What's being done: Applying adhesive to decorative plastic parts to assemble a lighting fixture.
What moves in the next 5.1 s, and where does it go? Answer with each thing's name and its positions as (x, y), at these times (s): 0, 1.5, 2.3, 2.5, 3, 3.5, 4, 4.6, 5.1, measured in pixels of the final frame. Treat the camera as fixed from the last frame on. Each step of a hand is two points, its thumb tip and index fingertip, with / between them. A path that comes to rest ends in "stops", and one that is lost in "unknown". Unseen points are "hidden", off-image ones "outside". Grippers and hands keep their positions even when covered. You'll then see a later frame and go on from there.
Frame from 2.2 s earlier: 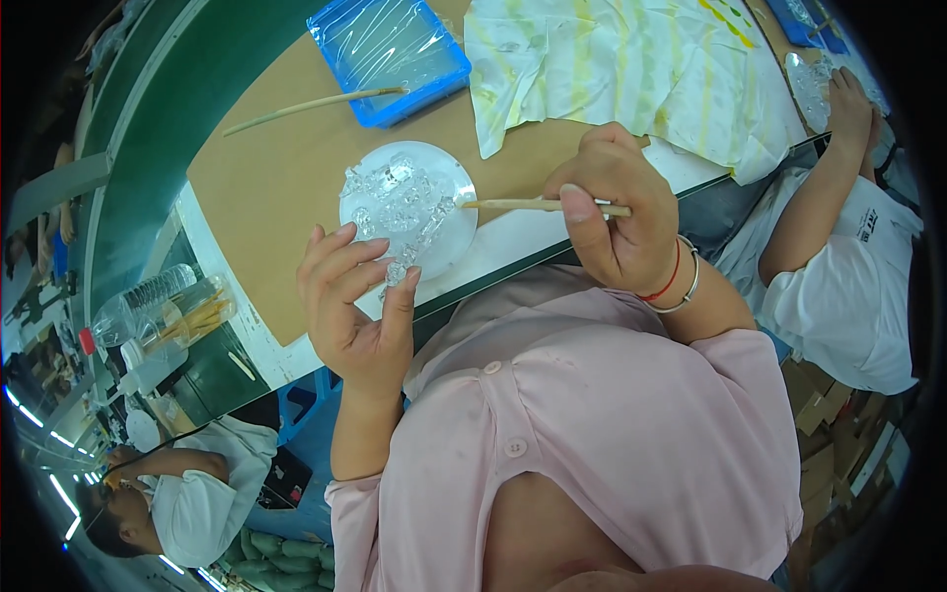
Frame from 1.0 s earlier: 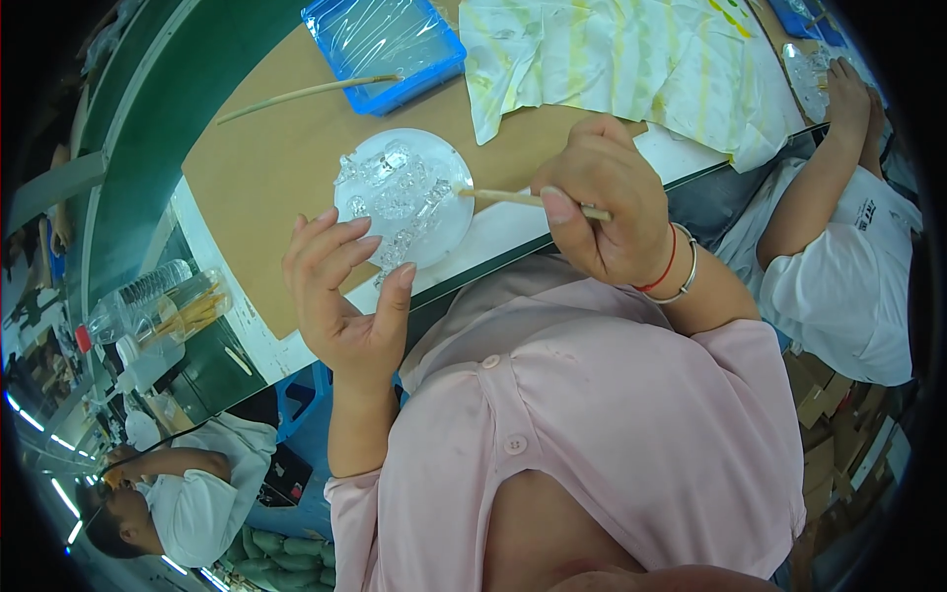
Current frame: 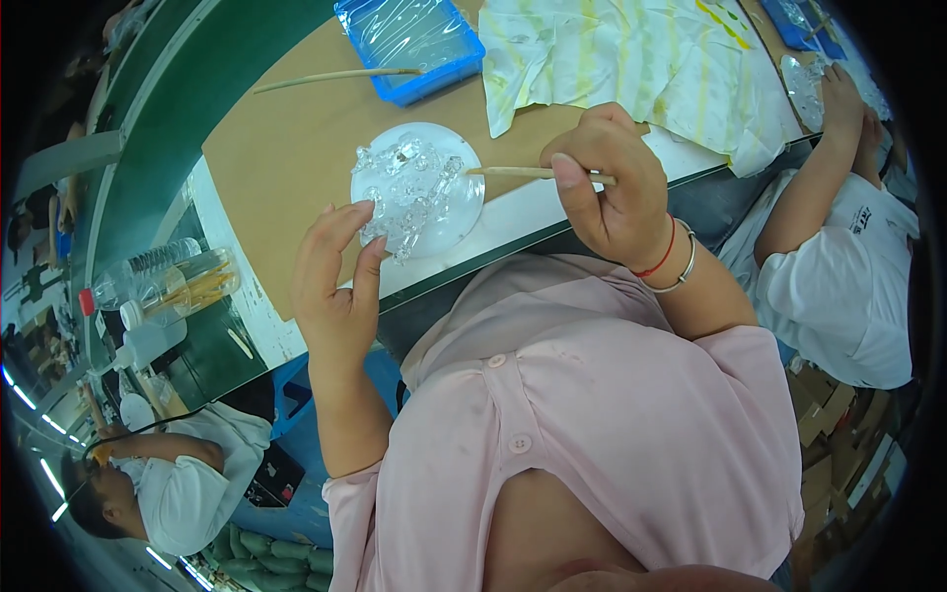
wooden-handled glue brush: (537, 173) (551, 151) (551, 209) (552, 190) (537, 227) (541, 222) (558, 207) (589, 182) (570, 222)
clear plastic ornament: (407, 191) (418, 178) (417, 181) (420, 180) (421, 180) (423, 183) (425, 182) (440, 167) (444, 160)
round white turntable: (417, 189) (431, 177) (430, 181) (432, 180) (434, 184) (435, 186) (436, 187) (443, 178) (448, 172)
left hand: (380, 237)/(370, 210) (406, 232)/(383, 209) (410, 231)/(394, 221) (415, 230)/(398, 221) (421, 234)/(404, 226) (426, 235)/(408, 227) (426, 234)/(409, 229) (445, 211)/(430, 206) (464, 207)/(448, 199)
right hand: (554, 164)/(556, 163) (564, 138)/(567, 140) (568, 195)/(568, 200) (570, 185)/(570, 186) (549, 219)/(550, 223) (557, 208)/(556, 210) (577, 184)/(577, 188) (614, 184)/(610, 186) (596, 228)/(593, 226)

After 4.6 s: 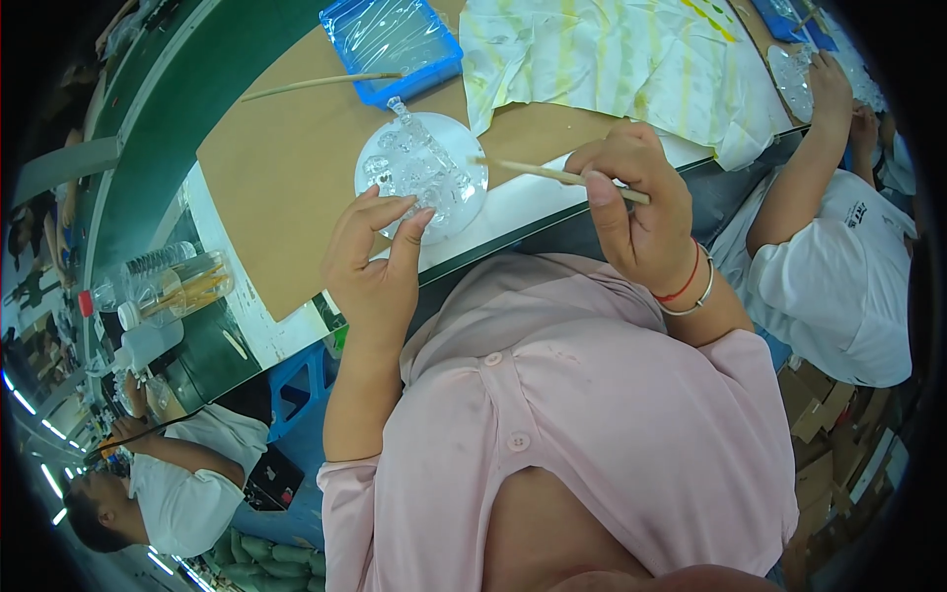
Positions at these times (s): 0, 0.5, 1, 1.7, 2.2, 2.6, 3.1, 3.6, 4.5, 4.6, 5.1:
wooden-handled glue brush: (561, 176) (545, 217) (542, 168) (549, 170) (550, 176) (540, 235) (558, 185) (542, 193) (536, 254) (537, 247) (561, 156)
round white turntable: (422, 178) (426, 172) (426, 173) (428, 175) (434, 176) (436, 176) (435, 177) (437, 175) (443, 171) stops
left hand: (424, 210)/(410, 205) (443, 205)/(427, 198) (442, 209)/(427, 196) (434, 204)/(430, 192) (448, 202)/(439, 193) (454, 204)/(446, 194) (453, 204)/(444, 195) (452, 205)/(444, 196) (450, 207)/(441, 196) (448, 208)/(440, 196) (443, 221)/(437, 206)
right hand: (587, 177)/(583, 179) (573, 222)/(568, 220) (566, 172)/(556, 167) (573, 170)/(570, 167) (574, 176)/(576, 175) (559, 231)/(560, 233) (575, 169)/(576, 175) (562, 207)/(565, 204) (555, 267)/(556, 260) (560, 259)/(560, 254) (572, 158)/(565, 150)

